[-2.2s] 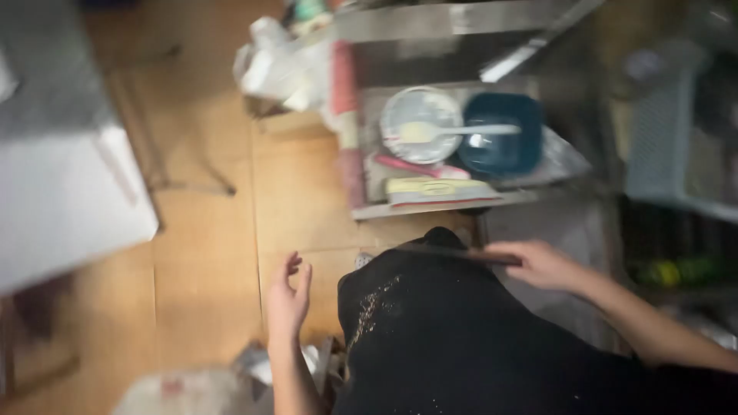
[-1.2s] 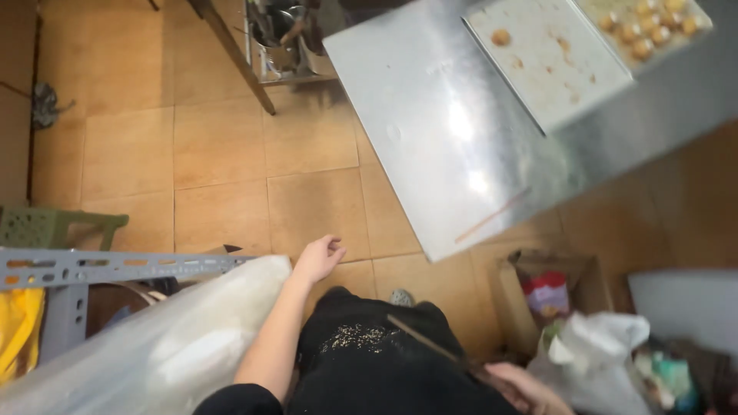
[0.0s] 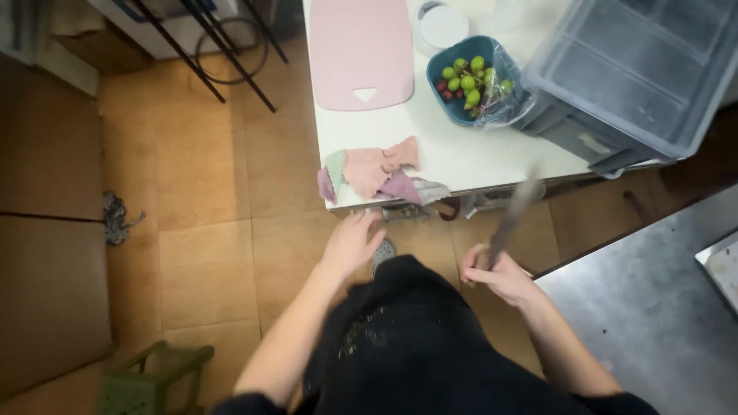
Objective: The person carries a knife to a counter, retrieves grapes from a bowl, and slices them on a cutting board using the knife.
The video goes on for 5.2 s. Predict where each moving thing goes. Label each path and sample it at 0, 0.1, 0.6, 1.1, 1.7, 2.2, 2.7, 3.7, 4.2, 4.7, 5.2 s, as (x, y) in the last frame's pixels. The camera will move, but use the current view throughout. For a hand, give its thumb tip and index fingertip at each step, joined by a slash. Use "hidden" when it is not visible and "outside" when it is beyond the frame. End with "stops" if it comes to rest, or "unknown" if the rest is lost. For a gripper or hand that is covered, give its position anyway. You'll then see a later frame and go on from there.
broad kitchen knife with brown wooden handle: (510, 221) (485, 225) (491, 300) (410, 267) (365, 179) (370, 78) (362, 76) (363, 72) (379, 131) (404, 278) (396, 364)
green grape: hidden hidden hidden hidden (369, 62) (356, 47) (363, 53) (361, 48) (362, 44) (383, 109) hidden
left hand: (381, 231)/(378, 214) (395, 209)/(394, 195) (466, 102)/(476, 90) (480, 105)/(478, 97) (366, 82)/(382, 73) (348, 65)/(363, 55) (351, 68)/(358, 60) (351, 63)/(357, 56) (352, 60)/(361, 48) (429, 168)/(428, 189) (500, 387)/outside
right hand: (469, 271)/(471, 266) (456, 277)/(459, 274) (454, 338)/(460, 329) (375, 296)/(384, 291) (326, 187)/(332, 192) (340, 100)/(339, 109) (338, 101)/(331, 110) (340, 95)/(337, 107) (357, 153)/(338, 147) (366, 311)/(344, 283) (370, 409)/(348, 383)

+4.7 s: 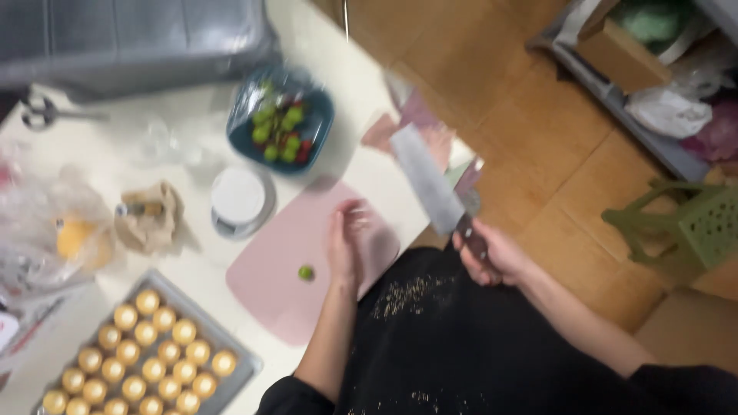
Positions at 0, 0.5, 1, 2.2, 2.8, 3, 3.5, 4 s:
broad kitchen knife with brown wooden handle: (438, 194) (515, 175) (432, 151) outside outside outside outside hidden
left hand: (337, 213)/(353, 202) (512, 94)/(568, 85) (366, 107)/(442, 88) outside outside outside outside outside
right hand: (478, 218)/(461, 246) (560, 185)/(544, 213) (477, 156)/(464, 185) outside outside outside outside outside

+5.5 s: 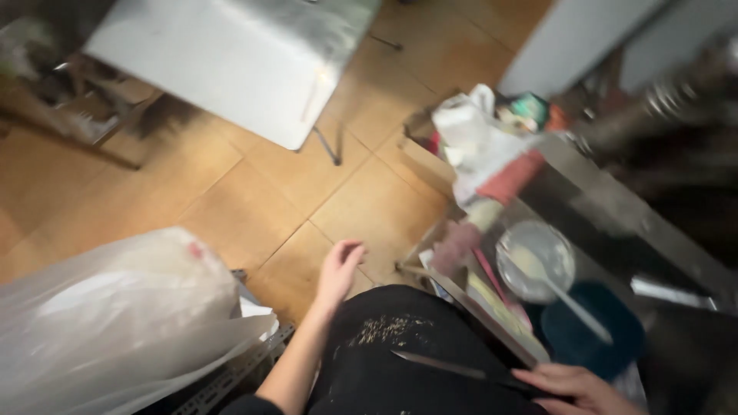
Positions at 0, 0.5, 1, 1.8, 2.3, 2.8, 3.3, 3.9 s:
small knife with black handle: (467, 372) (515, 320) (431, 304) (301, 323) (292, 238) (302, 201) (103, 179) (53, 165)
green grape: hidden hidden hidden hidden (158, 125) (158, 125) (158, 125) (61, 197)
left hand: (361, 249)/(363, 244) (308, 304)/(310, 298) (216, 355)/(213, 354) outside outside (75, 357)/(74, 360) outside outside
right hand: (543, 406)/(514, 372) (559, 312)/(543, 324) (414, 288)/(419, 294) (317, 279)/(306, 282) (300, 192)/(305, 203) (303, 163)/(321, 169) (96, 216)/(102, 217) (52, 187)/(34, 200)

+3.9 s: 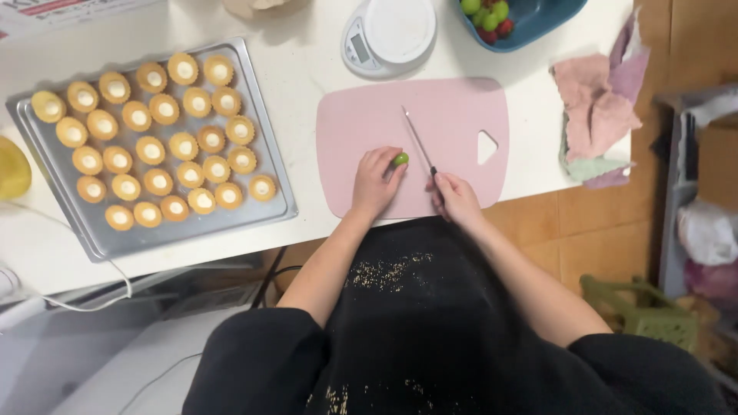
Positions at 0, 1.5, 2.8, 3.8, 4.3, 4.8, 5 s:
small knife with black handle: (422, 148) (390, 147) (426, 148) (399, 145) (389, 154) (389, 154) (395, 156)
green grape: (400, 159) (382, 149) (384, 160) (367, 148) (378, 147) stops
left hand: (404, 166)/(399, 150) (387, 154)/(378, 147) (383, 146)/(380, 139) (372, 155)/(358, 143) (383, 155)/(371, 148) stops
right hand: (441, 174)/(431, 188) (413, 171)/(413, 182) (448, 167)/(450, 160) (421, 163)/(420, 177) (416, 176)/(416, 188) stops

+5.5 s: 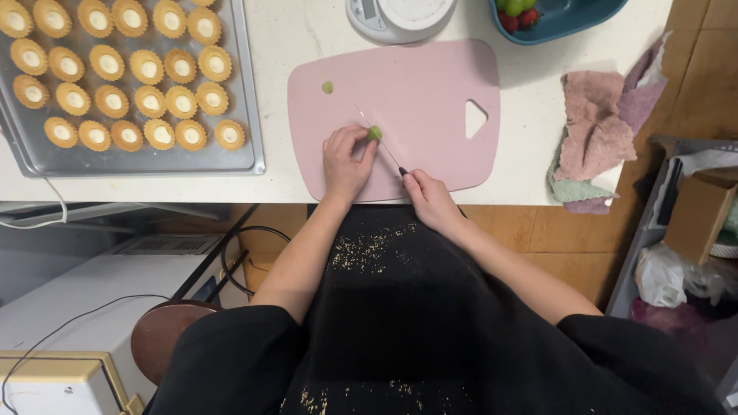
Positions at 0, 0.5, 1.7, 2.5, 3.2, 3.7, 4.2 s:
small knife with black handle: (385, 148) (387, 145) (418, 164) (423, 167) (390, 156) (392, 155) (388, 150)
round grape slice: hidden hidden (404, 140) (405, 133) (402, 119) stops
left hand: (374, 144)/(366, 137) (375, 143)/(367, 135) (381, 143)/(370, 129) (400, 131)/(399, 127) (374, 147)/(366, 134) (377, 146)/(368, 139) (377, 146)/(368, 140)
right hand: (408, 177)/(405, 184) (407, 177)/(405, 184) (438, 192)/(437, 198) (439, 190)/(442, 192) (413, 185)/(411, 193) (413, 185)/(415, 193) (410, 180)/(412, 189)

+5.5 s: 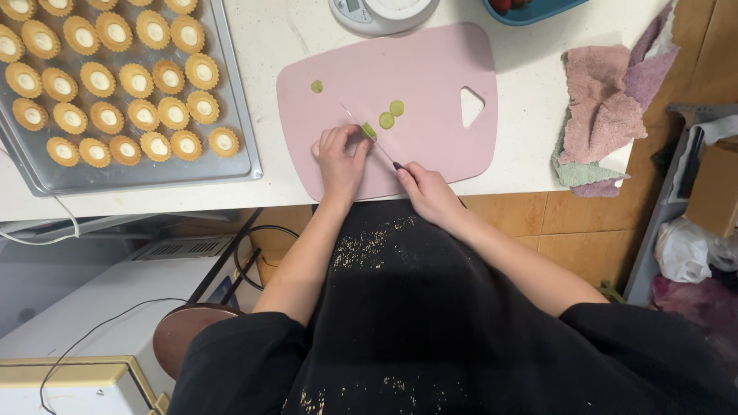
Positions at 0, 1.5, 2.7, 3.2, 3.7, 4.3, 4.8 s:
small knife with black handle: (378, 145) (427, 166) (373, 137) stops
right hand: (400, 172)/(402, 178) (458, 190)/(454, 211) (394, 167)/(396, 175) stops

